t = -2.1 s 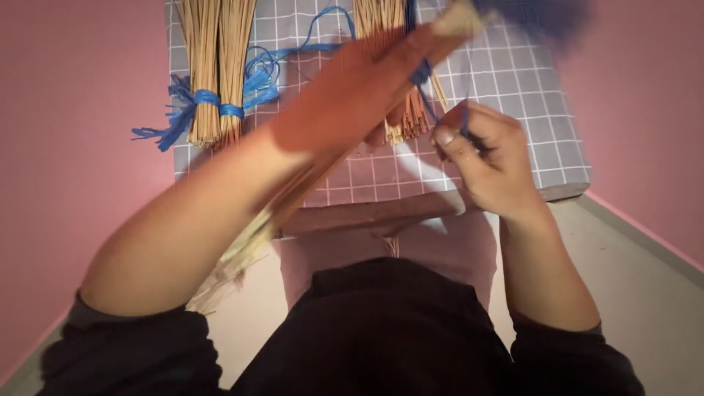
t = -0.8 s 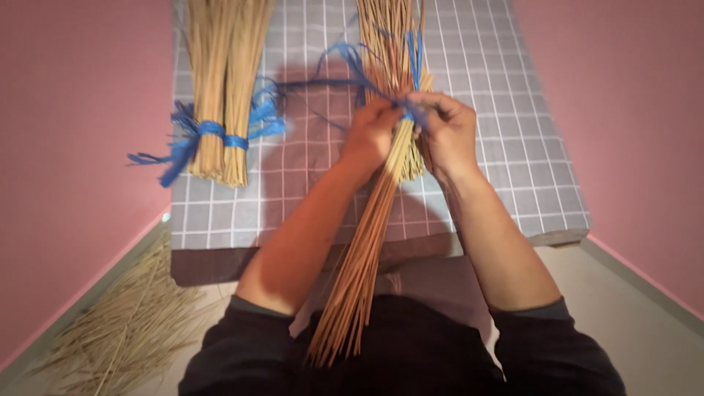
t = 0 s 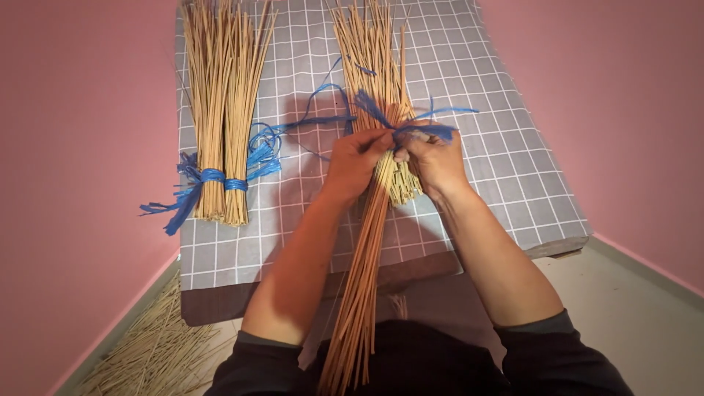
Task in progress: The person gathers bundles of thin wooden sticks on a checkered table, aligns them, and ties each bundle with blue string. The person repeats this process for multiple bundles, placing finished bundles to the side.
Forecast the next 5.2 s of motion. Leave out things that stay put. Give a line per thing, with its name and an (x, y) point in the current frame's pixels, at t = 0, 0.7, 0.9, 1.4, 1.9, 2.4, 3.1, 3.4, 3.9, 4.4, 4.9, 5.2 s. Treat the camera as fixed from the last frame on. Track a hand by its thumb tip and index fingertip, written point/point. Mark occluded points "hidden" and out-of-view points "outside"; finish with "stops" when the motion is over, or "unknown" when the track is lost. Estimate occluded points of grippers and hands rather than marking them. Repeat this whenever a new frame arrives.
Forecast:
bundle of thin wooden sticks: (368, 242) (369, 245) (368, 246) (366, 253) (365, 250) (363, 243) (364, 235) (365, 232) (353, 234) (431, 164) (447, 92) (390, 93)
blue string: (396, 131) (395, 137) (398, 138) (402, 153) (390, 144) (384, 142) (395, 141) (389, 137) (379, 129) (505, 72) (454, 164) (421, 142)
left hand: (391, 138)/(393, 133) (393, 137)/(389, 133) (398, 142)/(391, 140) (399, 154)/(408, 147) (395, 136)/(391, 144) (387, 134)/(379, 144) (375, 128)/(372, 141) (367, 124)/(359, 128) (359, 125)/(360, 142) (357, 106)/(386, 106) (441, 184)/(424, 125) (415, 160)/(389, 108)
right hand: (403, 138)/(406, 130) (401, 150)/(403, 143) (401, 143)/(403, 133) (414, 130)/(412, 133) (398, 148)/(406, 132) (389, 150)/(388, 146) (412, 143)/(437, 176) (424, 140)/(446, 167) (376, 185)/(353, 165) (472, 99)/(481, 96) (453, 131)/(457, 134) (463, 121)/(459, 86)

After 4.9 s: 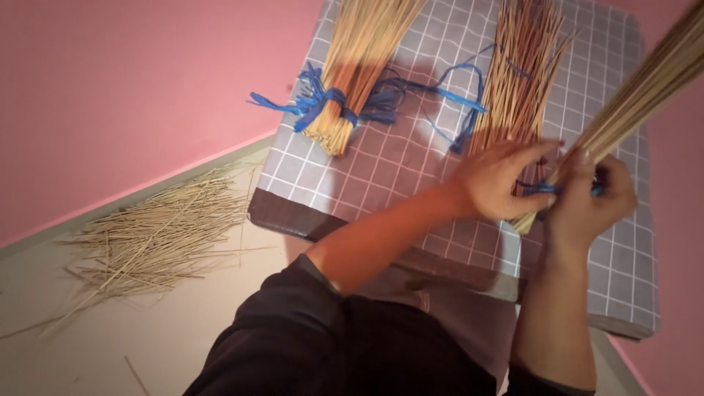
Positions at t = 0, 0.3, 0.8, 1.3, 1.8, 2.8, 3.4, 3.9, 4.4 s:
bundle of thin wooden sticks: (627, 110) (567, 86) (461, 31) (373, 26) (379, 32) (371, 53) stops
bundle of thin wooden sticks: (517, 88) (517, 88) (517, 88) (517, 88) (517, 88) (517, 88) (517, 88) (510, 101) (495, 88)
blue string: (547, 188) (529, 152) (435, 97) (350, 47) (361, 62) (344, 117) stops
blue string: (451, 93) (451, 93) (451, 93) (451, 93) (451, 93) (523, 60) (477, 59) (481, 100) (435, 44)
left hand: (543, 199)/(557, 136) (531, 165)/(527, 104) (448, 82)/(461, 44) (362, 87)/(362, 68) (373, 91)/(380, 67) (511, 35)/(505, 27) (447, 101)/(463, 78) (458, 116)/(475, 99) (422, 75)/(435, 58)
right hand: (580, 154)/(579, 159) (615, 147)/(613, 112) (546, 143)/(584, 115) (518, 147)/(540, 127) (501, 152)/(522, 137) (509, 157)/(524, 139) (510, 154)/(541, 136) (507, 129)/(530, 124) (469, 120)/(526, 87)

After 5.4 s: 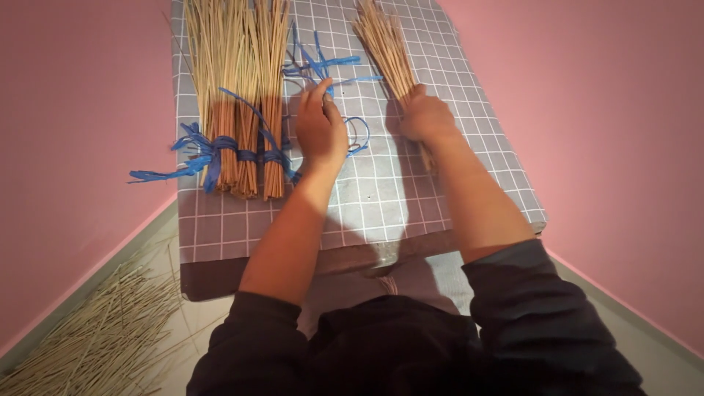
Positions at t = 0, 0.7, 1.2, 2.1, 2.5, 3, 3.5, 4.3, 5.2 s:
bundle of thin wooden sticks: (398, 77) (510, 58) (614, 73) (500, 78) (504, 76) (513, 77) (506, 73) (503, 77) (470, 66)
blue string: (321, 75) (360, 108) (353, 99) (368, 116) stops
left hand: (327, 99)/(333, 80) (367, 126)/(352, 110) (362, 121)/(351, 107) (519, 129)/(510, 69) (525, 103)/(521, 66) (536, 110)/(528, 88) (535, 104)/(538, 77) (527, 100)/(525, 84) (495, 83)/(493, 76)
right hand: (404, 121)/(419, 100) (486, 71)/(492, 47) (623, 14)/(621, 20) (454, 129)/(482, 93) (447, 140)/(458, 113) (445, 140)/(447, 135) (433, 145)/(438, 136) (442, 130)/(453, 110) (426, 135)/(445, 101)

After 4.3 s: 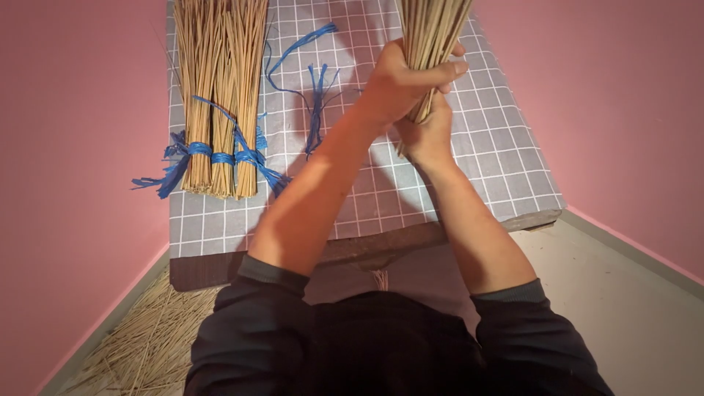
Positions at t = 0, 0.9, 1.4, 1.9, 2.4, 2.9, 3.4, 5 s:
bundle of thin wooden sticks: (429, 49) (397, 42) (397, 41) (386, 37) (368, 52) (326, 57) (228, 96) (252, 83)
left hand: (456, 71)/(458, 53) (430, 56)/(429, 49) (437, 63)/(431, 59) (427, 47)/(428, 45) (425, 104)/(417, 88) (380, 69)/(383, 77) (275, 125)/(276, 137) (301, 116)/(299, 124)
right hand: (392, 113)/(404, 90) (379, 119)/(394, 82) (390, 122)/(392, 105) (390, 119)/(398, 99) (373, 141)/(388, 100) (361, 121)/(382, 82) (341, 129)/(312, 103) unknown

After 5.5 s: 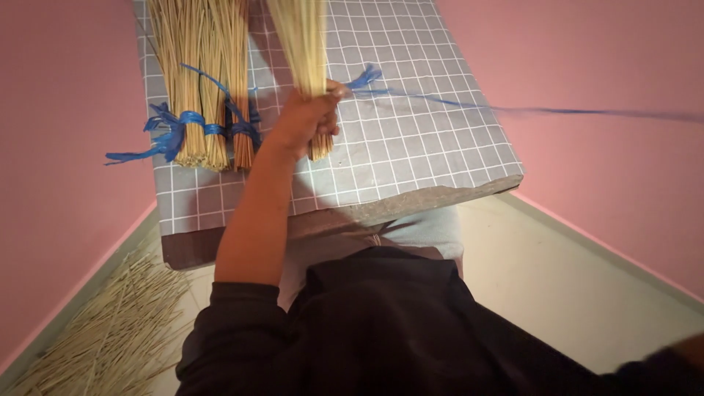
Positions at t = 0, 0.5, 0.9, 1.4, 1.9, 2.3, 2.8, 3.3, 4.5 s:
bundle of thin wooden sticks: (305, 53) (299, 54) (309, 46) (307, 47) (307, 45) (317, 34) (321, 30) (281, 72) (296, 81)
blue string: hidden (572, 308) (445, 130) (389, 102) (388, 104) (370, 86) (387, 92) (443, 110) (569, 53)
left hand: (342, 91)/(340, 94) (344, 89)/(352, 73) (355, 90)/(360, 82) (362, 94)/(373, 89) (367, 99)/(378, 92) (373, 93)/(368, 132) (409, 109)/(406, 130) (393, 173)/(384, 148) (461, 137)/(468, 134)

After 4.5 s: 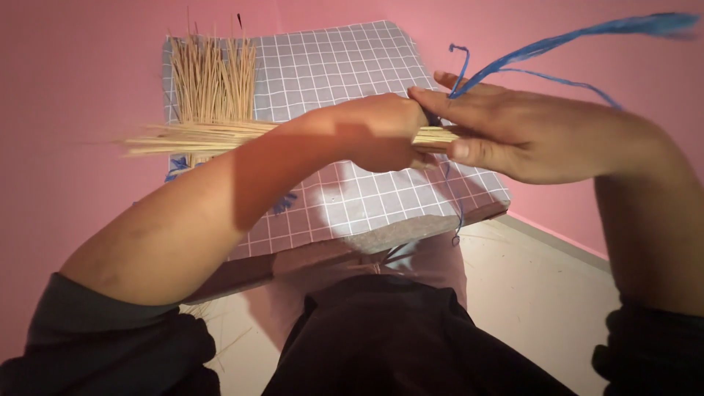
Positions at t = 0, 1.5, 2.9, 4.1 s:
bundle of thin wooden sticks: (269, 135) (336, 117) (309, 118) (253, 114)
blue string: (468, 88) (429, 135) (457, 113) (419, 158)
left hand: (413, 164)/(422, 161) (410, 130)/(416, 129) (415, 92)/(414, 102) (385, 134)/(390, 147)
right hand: (462, 151)/(424, 97) (468, 239)/(465, 233) (424, 150)/(414, 158) (405, 256)/(407, 242)

